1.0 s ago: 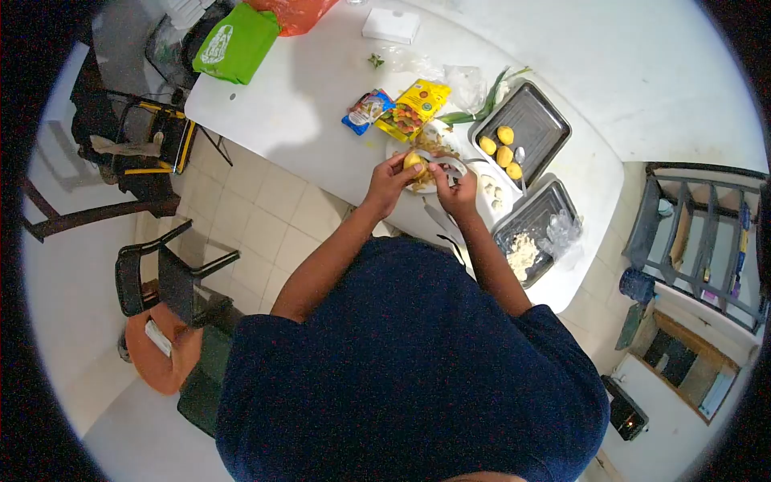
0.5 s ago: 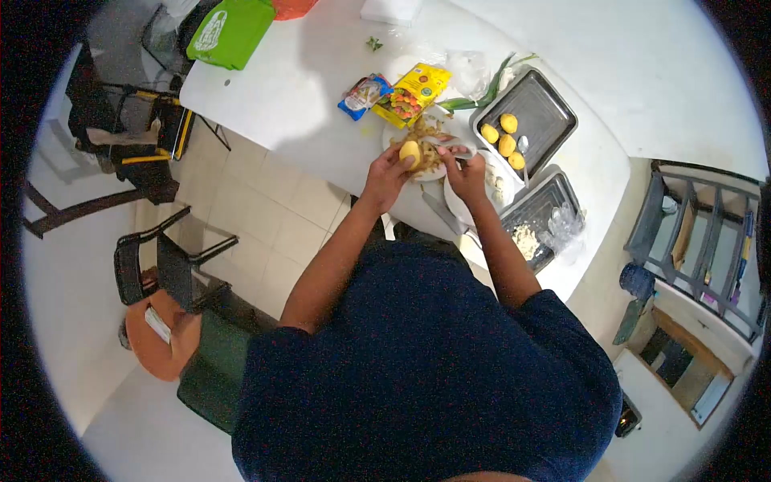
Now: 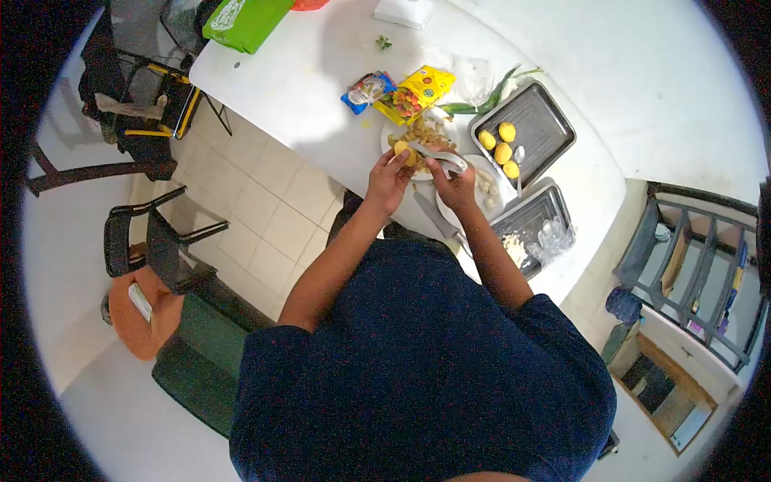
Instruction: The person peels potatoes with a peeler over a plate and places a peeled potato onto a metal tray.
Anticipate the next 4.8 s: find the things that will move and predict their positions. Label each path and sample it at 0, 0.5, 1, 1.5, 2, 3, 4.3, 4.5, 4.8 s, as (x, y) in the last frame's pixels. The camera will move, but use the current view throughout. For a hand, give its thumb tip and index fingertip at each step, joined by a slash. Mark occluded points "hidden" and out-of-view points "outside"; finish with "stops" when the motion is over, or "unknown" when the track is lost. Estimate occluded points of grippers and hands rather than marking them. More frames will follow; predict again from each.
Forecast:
yellow potato: (405, 153) (407, 155) (415, 158) (413, 157) (419, 161) stops
white peeler: (443, 157) (443, 163) (452, 147) (452, 155) (452, 152) (459, 148) (468, 141) (472, 149) (463, 161)
left hand: (402, 154)/(403, 147) (403, 152)/(406, 152) (415, 159)/(410, 154) (409, 156)/(408, 153) (420, 160)/(412, 155) (422, 162)/(422, 151) (422, 170)/(426, 151) (418, 167)/(420, 148) (418, 165)/(418, 150)
right hand: (429, 162)/(430, 153) (430, 164)/(431, 153) (436, 152)/(435, 144) (438, 162)/(437, 155) (439, 161)/(437, 150) (445, 159)/(443, 152) (454, 151)/(452, 147) (455, 158)/(453, 152) (449, 167)/(447, 155)

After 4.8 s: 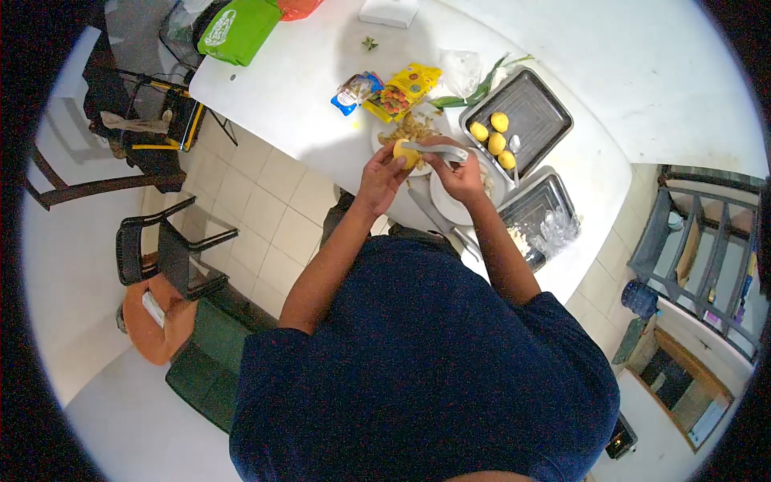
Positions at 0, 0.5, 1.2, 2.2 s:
yellow potato: (406, 153) (411, 161) (417, 166) (399, 156)
left hand: (401, 159)/(402, 143) (408, 164)/(407, 154) (410, 173)/(414, 156) (396, 156)/(390, 155)

